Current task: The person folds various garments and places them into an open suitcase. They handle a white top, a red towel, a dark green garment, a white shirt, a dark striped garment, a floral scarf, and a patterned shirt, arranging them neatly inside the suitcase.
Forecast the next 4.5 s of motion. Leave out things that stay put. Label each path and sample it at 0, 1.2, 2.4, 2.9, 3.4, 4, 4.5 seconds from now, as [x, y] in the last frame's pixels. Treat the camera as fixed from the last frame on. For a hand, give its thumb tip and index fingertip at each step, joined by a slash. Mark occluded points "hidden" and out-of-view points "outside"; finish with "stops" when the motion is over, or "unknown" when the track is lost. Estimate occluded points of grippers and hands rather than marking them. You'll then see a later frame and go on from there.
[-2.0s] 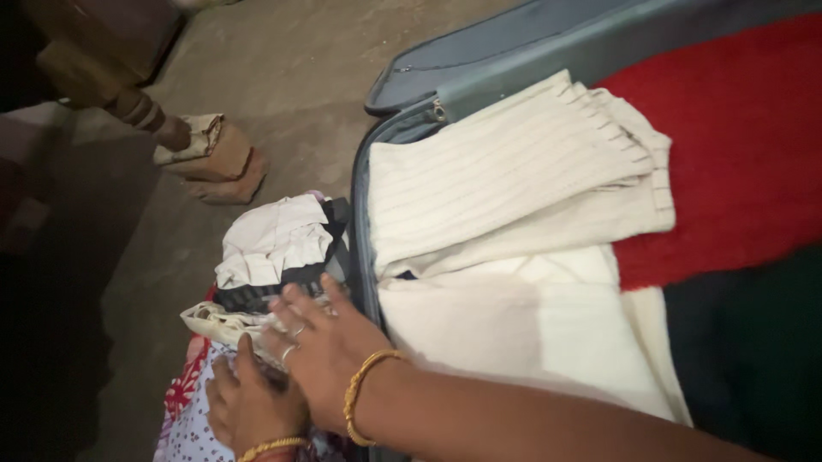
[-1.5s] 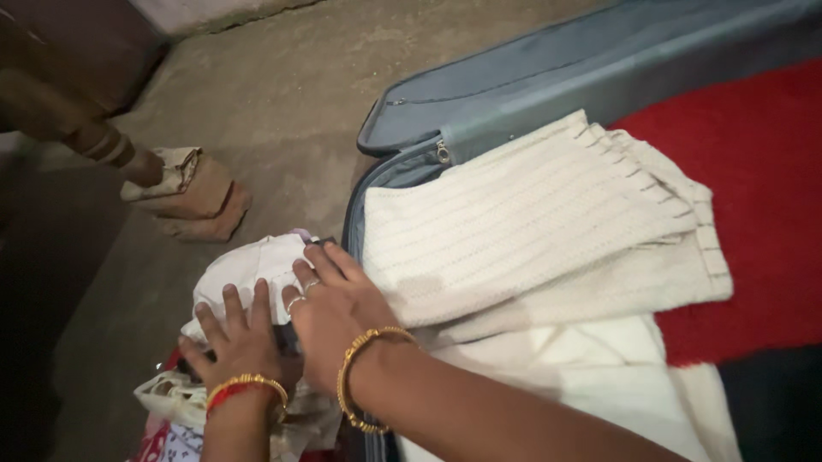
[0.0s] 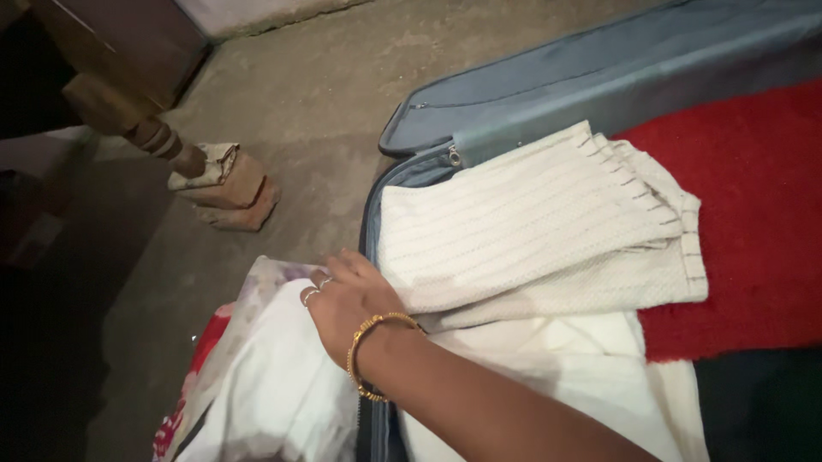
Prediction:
white shirt: [280, 379] [304, 403] [814, 276] outside outside outside outside
left hand: [266, 362]/[239, 349] [310, 368]/[277, 352] [724, 232]/[696, 196] outside [771, 353]/[770, 277] [751, 320]/[753, 271] [763, 388]/[752, 377]
right hand: [323, 306]/[313, 295] [326, 343]/[310, 313] outside outside outside outside outside

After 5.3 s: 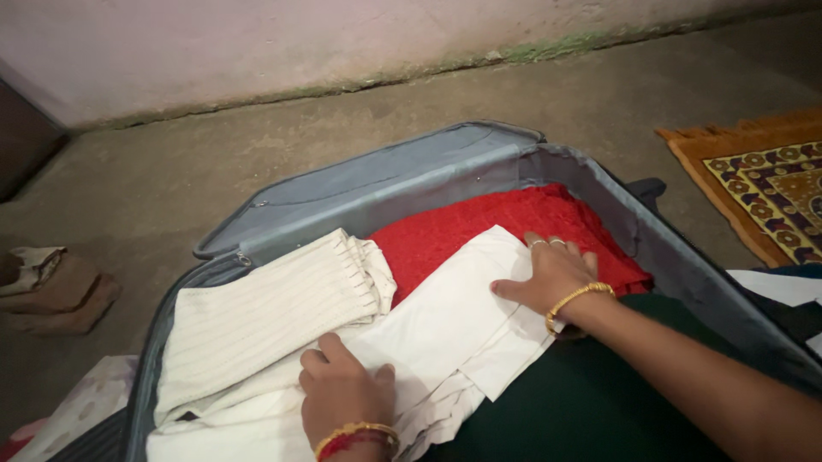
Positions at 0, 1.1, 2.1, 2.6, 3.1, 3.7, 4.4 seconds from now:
white shirt: [443, 334] [460, 248] [497, 237] [499, 243] [486, 237] [497, 241] [497, 241]
left hand: [391, 371]/[339, 355] [386, 241]/[379, 230] [528, 284]/[488, 232] [533, 301]/[491, 249] [500, 268]/[470, 234] [557, 357]/[508, 306] [570, 397]/[506, 326]
right hand: [497, 294]/[533, 241] [543, 195]/[537, 189] [543, 284]/[515, 246] [545, 289]/[519, 253] [510, 265]/[517, 222] [552, 327]/[548, 267] [549, 352]/[547, 282]

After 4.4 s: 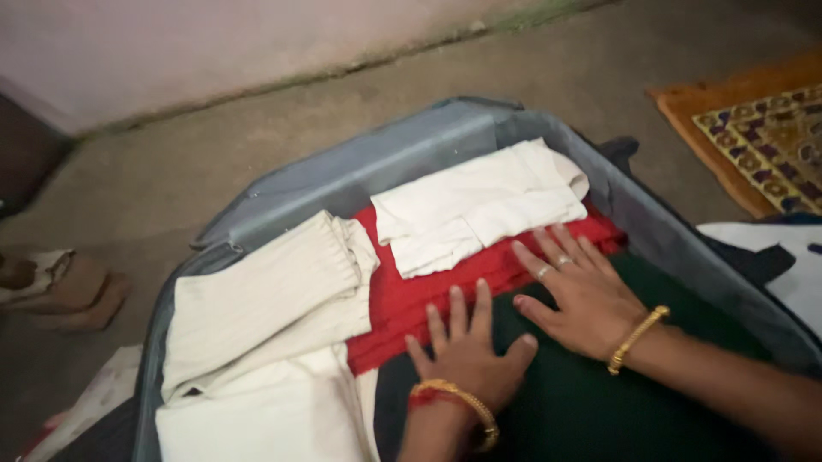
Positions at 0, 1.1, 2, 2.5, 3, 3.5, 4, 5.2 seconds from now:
left hand: [535, 342]/[479, 285] outside/[506, 321] [423, 321]/[412, 290] [495, 334]/[482, 298] [458, 320]/[432, 279] [465, 293]/[439, 272] [468, 279]/[443, 275] [400, 370]/[367, 315]
right hand: [520, 306]/[517, 241] [582, 438]/[524, 313] [510, 370]/[496, 273] [509, 362]/[504, 285] [515, 293]/[512, 238] [515, 286]/[509, 237] [514, 267]/[541, 235] [420, 343]/[418, 279]

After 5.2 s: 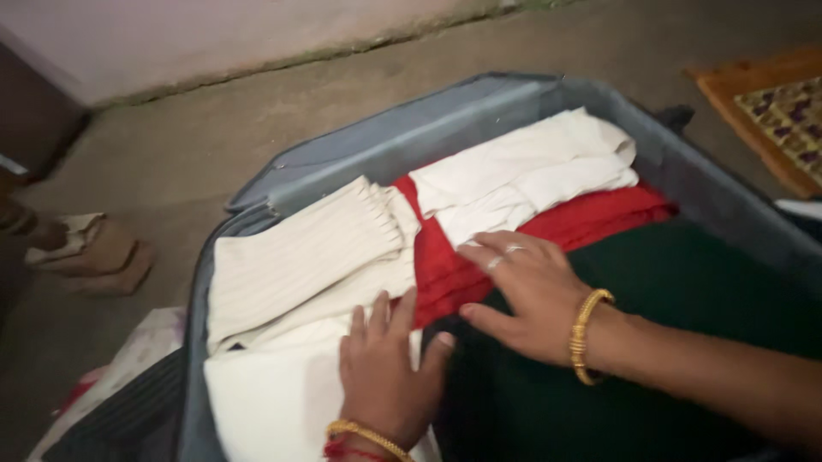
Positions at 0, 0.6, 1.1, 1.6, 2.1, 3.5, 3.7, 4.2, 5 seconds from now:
dark striped garment: [128, 413] [128, 413] [149, 420] [139, 436] [52, 338] [635, 337] [647, 340] [629, 360] [602, 355]
left hand: [446, 341]/[410, 285] [193, 394]/[179, 340] [161, 425]/[131, 395] [126, 394]/[94, 372] [112, 307]/[87, 268] [617, 272]/[597, 235] [683, 275]/[676, 215] [671, 286]/[635, 237] [674, 285]/[637, 235]
right hand: [469, 314]/[468, 250] [178, 383]/[176, 340] [157, 413]/[147, 390] [153, 427]/[140, 404] [283, 302]/[332, 254] [781, 344]/[768, 259] [770, 271]/[742, 192] [698, 303]/[662, 254] outside

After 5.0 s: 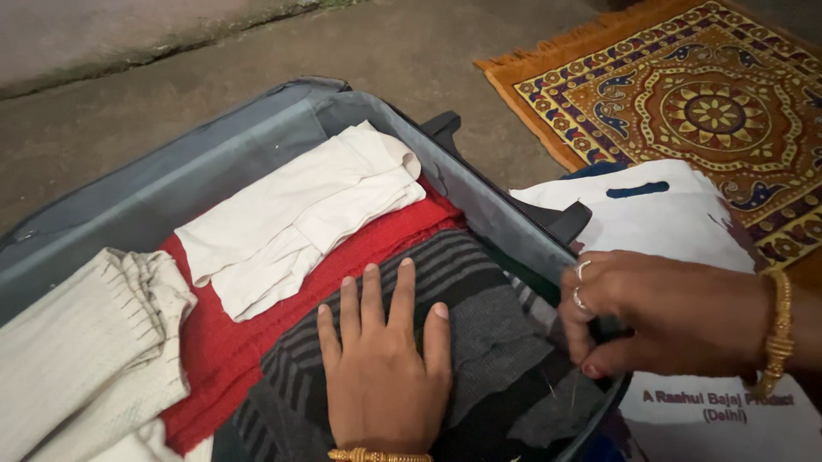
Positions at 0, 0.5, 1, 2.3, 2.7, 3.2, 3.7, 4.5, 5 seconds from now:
dark striped garment: [456, 359] [456, 359] [456, 359] [456, 359] [456, 359] [419, 355] [413, 362] [422, 350] [427, 354]
left hand: [438, 311]/[400, 263] [439, 314]/[401, 266] [433, 331]/[395, 281] [375, 449]/[351, 340] [369, 424]/[358, 333] [278, 388]/[276, 433] [287, 419]/[263, 448] outside/[368, 456] [374, 455]/[302, 333]
right hand: [600, 379]/[598, 364] [554, 201]/[559, 192] [513, 418]/[425, 260] outside/[363, 313] outside/[350, 332] outside/[346, 333] outside/[346, 337] outside/[371, 335] [383, 417]/[337, 294]

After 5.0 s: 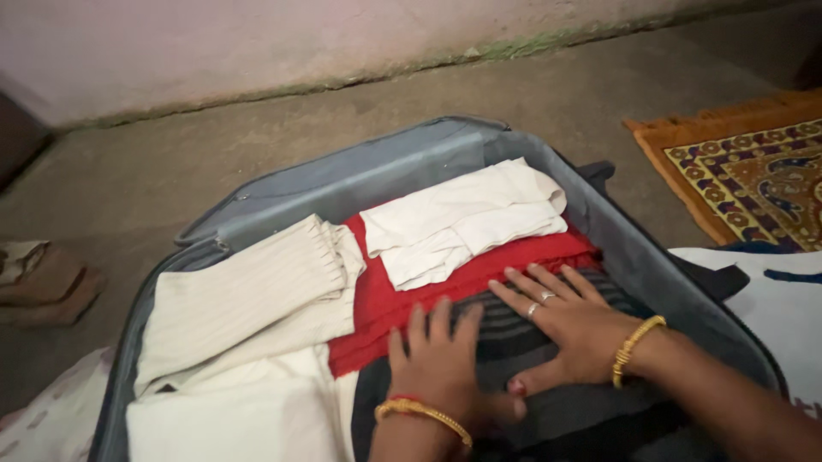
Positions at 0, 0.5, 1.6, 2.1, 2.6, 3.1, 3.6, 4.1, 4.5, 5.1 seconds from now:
dark striped garment: [539, 372] [557, 375] [540, 344] stops
white and purple floral scarf: [62, 413] [62, 413] [62, 413] [62, 413] [62, 413] [26, 394] [40, 408] outside outside outside
left hand: [518, 418]/[469, 303] [489, 401]/[415, 313] [548, 383]/[541, 327] [435, 444]/[427, 333] [119, 436]/[105, 376] [23, 461]/outside outside outside outside outside
right hand: [520, 396]/[495, 284] [560, 317]/[574, 268] outside/[550, 304] [430, 387]/[429, 276] [123, 421]/[128, 365] outside/[41, 412] outside/[69, 449] outside [153, 299]/[156, 281] [292, 272]/[279, 281]

